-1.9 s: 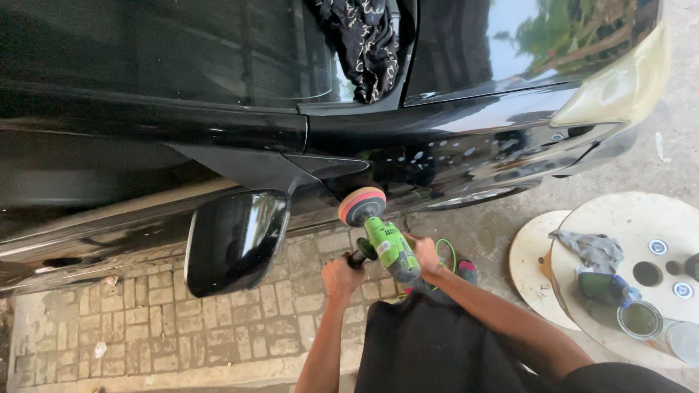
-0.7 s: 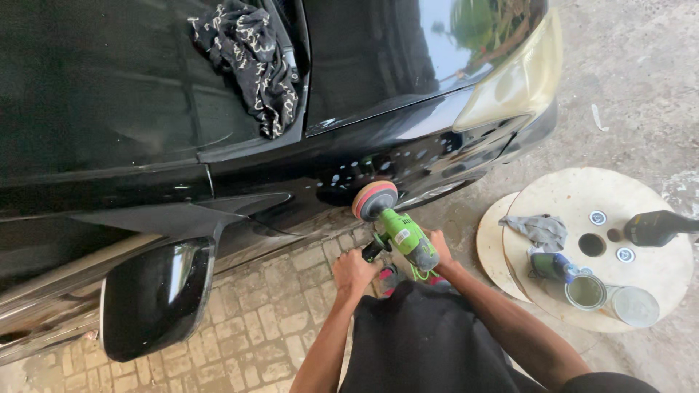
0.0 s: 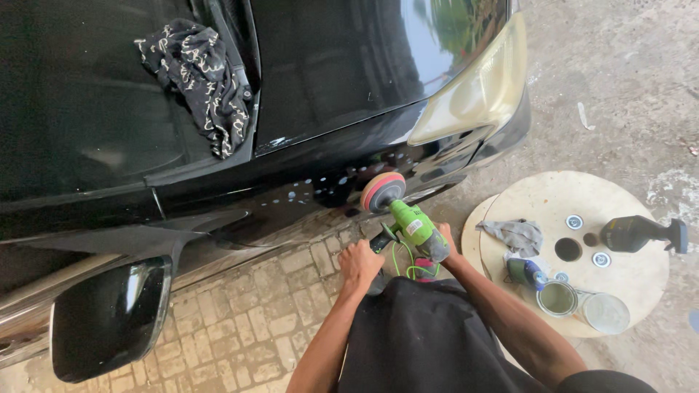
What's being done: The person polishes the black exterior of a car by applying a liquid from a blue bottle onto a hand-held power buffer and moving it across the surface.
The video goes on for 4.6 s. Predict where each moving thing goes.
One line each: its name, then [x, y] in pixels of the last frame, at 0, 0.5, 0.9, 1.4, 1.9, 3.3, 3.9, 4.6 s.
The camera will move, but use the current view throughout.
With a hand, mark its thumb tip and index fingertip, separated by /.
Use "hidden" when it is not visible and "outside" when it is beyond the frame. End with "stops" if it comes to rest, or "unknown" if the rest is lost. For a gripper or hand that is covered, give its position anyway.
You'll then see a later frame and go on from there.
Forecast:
green electric power buffer: [408, 219] [433, 209] [454, 197] [479, 190] [467, 198] [288, 264] [301, 251] [380, 225]
left hand: [373, 254]/[368, 248] [397, 243]/[390, 238] [414, 228]/[408, 225] [442, 210]/[441, 207] [429, 222]/[429, 221] [274, 297]/[267, 291] [285, 289]/[276, 287] [351, 264]/[348, 255]
right hand: [415, 242]/[417, 230] [430, 228]/[432, 218] [445, 217]/[445, 203] [462, 210]/[463, 219] [454, 218]/[456, 224] [304, 283]/[305, 270] [315, 271]/[317, 259] [396, 250]/[401, 241]

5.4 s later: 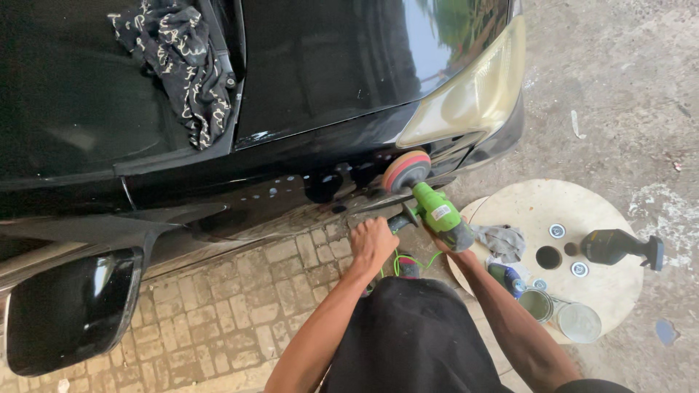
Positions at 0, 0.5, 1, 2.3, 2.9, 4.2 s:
green electric power buffer: [431, 203] [464, 186] [393, 214] [264, 243] [348, 220] [365, 219]
left hand: [390, 235]/[382, 228] [419, 212]/[416, 207] [349, 249]/[343, 242] [246, 279]/[238, 273] [312, 255]/[306, 248] [323, 260]/[318, 254]
right hand: [423, 222]/[426, 209] [447, 207]/[448, 206] [389, 232]/[396, 220] [276, 266]/[276, 247] [358, 243]/[361, 229] [377, 248]/[383, 240]

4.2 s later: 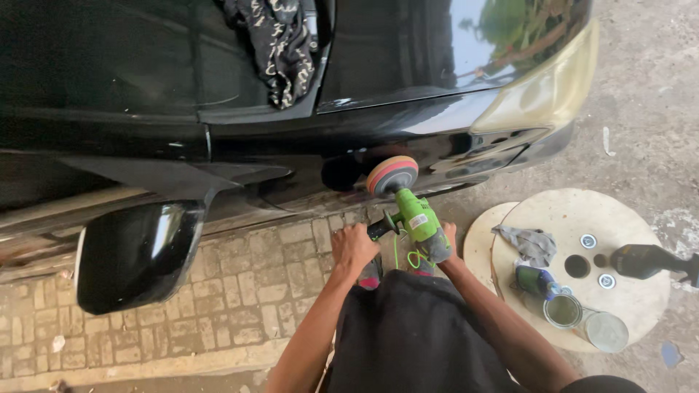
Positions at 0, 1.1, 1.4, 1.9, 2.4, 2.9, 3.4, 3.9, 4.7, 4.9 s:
green electric power buffer: [413, 209] [268, 220] [290, 216] [328, 211] [313, 211] [371, 204] [427, 191] [440, 187] [293, 195] [268, 190]
left hand: [372, 242]/[366, 235] [268, 251]/[263, 249] [287, 248]/[283, 246] [311, 239]/[306, 242] [302, 242]/[294, 245] [343, 238]/[334, 233] [392, 222]/[380, 214] [395, 219]/[387, 209] [270, 233]/[263, 230] [251, 238]/[245, 237]
right hand: [416, 240]/[423, 233] [283, 241]/[288, 222] [305, 237]/[308, 219] [343, 231]/[347, 219] [331, 231]/[336, 217] [384, 224]/[387, 210] [435, 221]/[441, 209] [439, 214]/[447, 214] [306, 222]/[314, 203] [288, 226]/[296, 200]

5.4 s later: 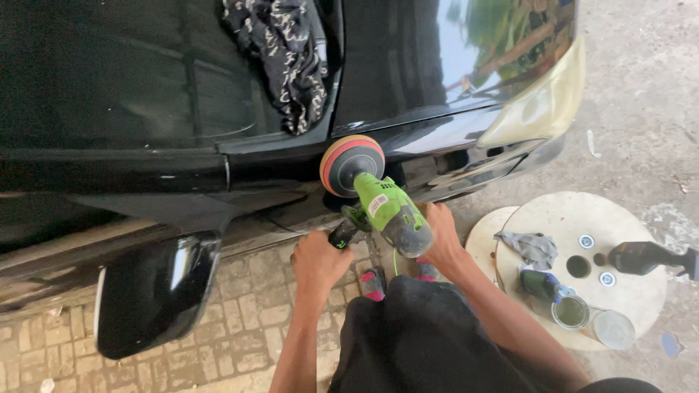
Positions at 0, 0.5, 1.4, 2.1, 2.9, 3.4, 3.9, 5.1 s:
green electric power buffer: [378, 198] [484, 178] [315, 191] [422, 156] [518, 126] [345, 178] [282, 218] [374, 226]
left hand: [346, 248]/[333, 247] [442, 221]/[427, 215] [298, 241]/[269, 259] [408, 199]/[364, 221] [498, 160]/[452, 173] [327, 225]/[295, 244] [272, 263]/[248, 272] [355, 258]/[327, 262]
right hand: [403, 241]/[405, 217] [486, 213]/[492, 193] [340, 226]/[346, 212] [432, 191]/[441, 175] [518, 155]/[526, 145] [354, 213]/[366, 194] [320, 248]/[323, 231] [386, 251]/[393, 242]

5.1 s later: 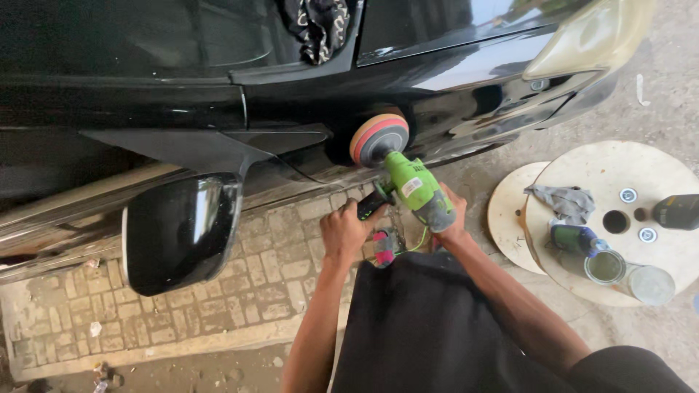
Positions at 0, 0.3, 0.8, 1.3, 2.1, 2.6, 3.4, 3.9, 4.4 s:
green electric power buffer: [405, 176] [345, 195] [389, 191] [450, 171] [517, 147] [558, 133] [446, 163] [362, 189] [329, 210]
left hand: [385, 207]/[356, 213] [332, 227]/[312, 232] [373, 220]/[347, 229] [432, 201]/[403, 206] [510, 168]/[474, 166] [542, 154]/[511, 140] [426, 194]/[393, 195] [342, 221]/[318, 226] [322, 238]/[305, 242]
right hand: [417, 202]/[424, 192] [368, 219]/[371, 203] [403, 217]/[409, 202] [454, 195]/[463, 184] [496, 170]/[500, 163] [532, 157]/[527, 163] [455, 190]/[440, 180] [374, 213]/[383, 203] [356, 231]/[354, 214]

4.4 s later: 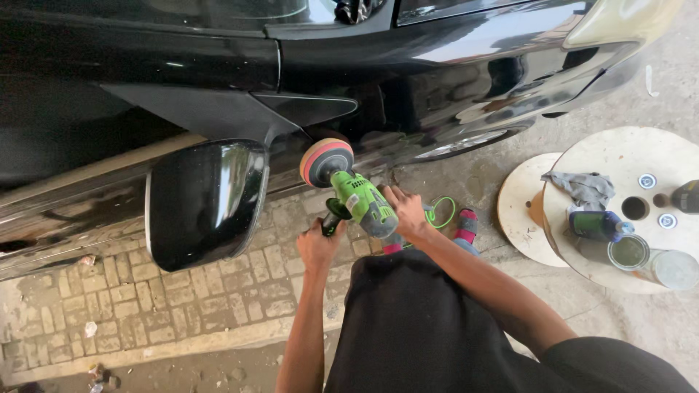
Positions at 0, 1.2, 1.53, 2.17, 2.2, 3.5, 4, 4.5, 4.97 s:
green electric power buffer: [352, 190] [514, 149] [499, 154] [410, 181] [406, 183] [387, 192] [342, 206] [328, 201] [333, 206]
left hand: [344, 219]/[326, 224] [500, 169]/[468, 169] [477, 176]/[448, 165] [386, 208]/[362, 197] [382, 208]/[358, 198] [368, 218]/[347, 214] [328, 232]/[308, 232] [316, 232]/[300, 233] [327, 233]/[311, 236]
right hand: [380, 212]/[378, 194] [501, 174]/[504, 165] [483, 171]/[488, 161] [409, 200]/[412, 184] [405, 201]/[408, 186] [393, 212]/[395, 197] [353, 225]/[353, 209] stops

